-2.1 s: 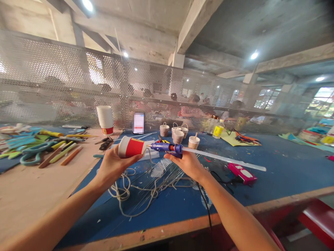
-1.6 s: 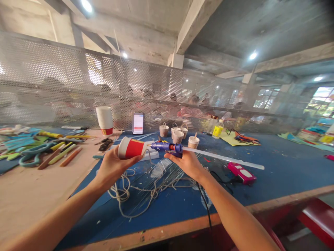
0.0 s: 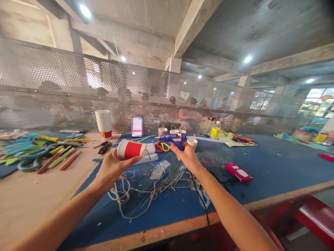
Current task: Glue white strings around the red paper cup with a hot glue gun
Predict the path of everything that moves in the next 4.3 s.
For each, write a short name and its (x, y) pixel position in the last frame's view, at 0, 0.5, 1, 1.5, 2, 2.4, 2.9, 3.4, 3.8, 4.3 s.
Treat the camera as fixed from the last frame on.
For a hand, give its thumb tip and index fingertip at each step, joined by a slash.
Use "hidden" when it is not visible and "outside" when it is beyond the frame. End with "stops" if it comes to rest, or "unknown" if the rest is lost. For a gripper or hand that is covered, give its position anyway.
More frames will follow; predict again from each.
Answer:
red and white paper cup: (131, 150) (130, 149) (130, 149) (131, 149) (130, 149) (129, 148) (129, 148) (132, 150) (138, 156) (140, 158)
blue hot glue gun: (175, 139) (177, 143) (172, 156) (171, 158) (174, 159) hidden hidden hidden hidden hidden
bundle of translucent glue sticks: (149, 155) (149, 155) (149, 155) (149, 155) (149, 155) (136, 161) (131, 136) (138, 141) stops
left hand: (143, 158)/(135, 151) (139, 157)/(133, 150) (139, 157)/(133, 151) (139, 158)/(133, 151) (139, 158)/(132, 151) (138, 156)/(132, 150) (138, 155)/(132, 148) (142, 157)/(137, 150) (146, 165)/(141, 157) (146, 169)/(143, 158)
right hand: (171, 147)/(172, 146) (175, 147)/(174, 149) (170, 158)/(180, 163) (173, 160)/(181, 165) (177, 158)/(181, 158) (149, 159)/(146, 147) (145, 138)/(144, 137) (150, 152)/(152, 154) (155, 148)/(157, 151) (155, 149)/(157, 151)

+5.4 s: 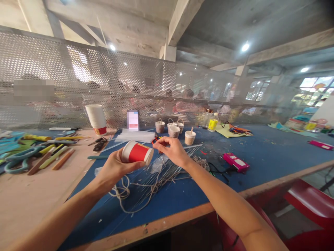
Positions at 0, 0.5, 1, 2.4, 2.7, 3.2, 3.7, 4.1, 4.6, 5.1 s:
red and white paper cup: (138, 153) (138, 153) (137, 153) (137, 150) (142, 152) (137, 153) (133, 147) stops
blue hot glue gun: hidden hidden hidden hidden hidden hidden hidden (172, 153) (174, 145) (172, 131)
left hand: (144, 167)/(140, 153) (144, 167)/(140, 153) (144, 166)/(140, 152) (142, 157)/(141, 149) (138, 149)/(143, 146) (140, 151)/(142, 149) (138, 150)/(138, 147) (136, 149)/(135, 147) stops
right hand: (153, 145)/(155, 148) (152, 146)/(154, 149) (153, 147)/(155, 149) (150, 148)/(154, 149) (156, 147)/(156, 147) (154, 150)/(152, 146) (154, 147)/(153, 147) (176, 151)/(182, 154) (177, 147)/(183, 152) (170, 139)/(169, 138)

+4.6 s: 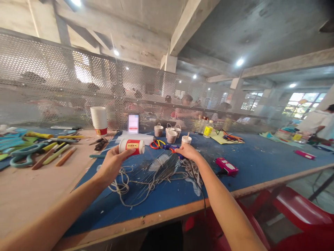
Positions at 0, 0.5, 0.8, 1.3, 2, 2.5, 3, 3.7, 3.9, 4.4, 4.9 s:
blue hot glue gun: (171, 148) (170, 134) (166, 136) (164, 145) (161, 150) (161, 150) (161, 150) (162, 148) stops
right hand: (174, 150)/(179, 155) (168, 142)/(167, 141) (161, 144)/(159, 146) (159, 151)/(160, 153) (158, 156)/(159, 154) (158, 156)/(158, 154) (158, 155)/(159, 154) (159, 155)/(159, 152) stops

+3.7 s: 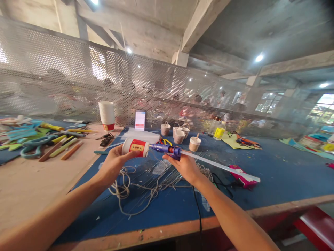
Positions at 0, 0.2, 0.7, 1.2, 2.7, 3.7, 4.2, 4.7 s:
red and white paper cup: (136, 148) (135, 148) (136, 148) (136, 148) (137, 149) (140, 152) (144, 156) (145, 157)
left hand: (142, 150)/(140, 147) (142, 150)/(140, 148) (142, 151)/(140, 148) (142, 152)/(140, 149) (142, 150)/(140, 148) (146, 153)/(147, 151) (148, 158)/(149, 156) (149, 159)/(149, 156)
right hand: (164, 157)/(165, 154) (164, 157)/(165, 154) (165, 156)/(166, 153) (165, 155)/(166, 153) (173, 155)/(178, 159) (156, 152)/(158, 154) stops

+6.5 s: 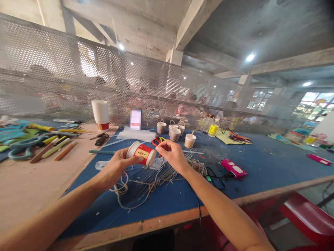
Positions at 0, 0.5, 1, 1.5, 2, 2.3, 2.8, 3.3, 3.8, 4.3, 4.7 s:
left hand: (145, 157)/(145, 153) (146, 157)/(146, 153) (145, 158)/(147, 153) (146, 159)/(148, 153) (146, 159)/(148, 153) (146, 159)/(147, 153) (145, 160)/(147, 153) (146, 160)/(148, 153) (144, 156)/(145, 150) (142, 151)/(146, 151) (143, 151)/(145, 151)

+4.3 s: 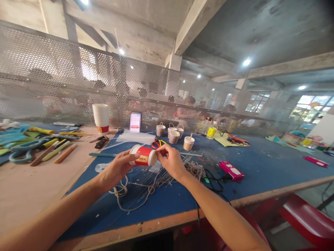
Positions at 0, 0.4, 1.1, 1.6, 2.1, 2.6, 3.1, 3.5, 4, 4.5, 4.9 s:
red and white paper cup: (144, 155) (141, 155) (137, 150) (137, 150) (135, 149) (135, 149) (135, 149) (133, 146) stops
blue hot glue gun: hidden hidden hidden (169, 153) (170, 148) (172, 134) (172, 137) (167, 145) (162, 150) stops
left hand: (142, 153)/(146, 153) (143, 154)/(145, 153) (140, 150)/(142, 149) (140, 151)/(139, 149) (138, 149)/(138, 149) (137, 149)/(138, 147) (138, 149)/(138, 149) (136, 147)/(135, 146) stops
right hand: (156, 153)/(157, 154) (155, 155)/(154, 152) (156, 153)/(155, 152) (172, 156)/(179, 162) (173, 152)/(179, 157) (173, 141)/(171, 141) (167, 145)/(165, 145) (161, 152)/(161, 155) (158, 156)/(158, 153) stops

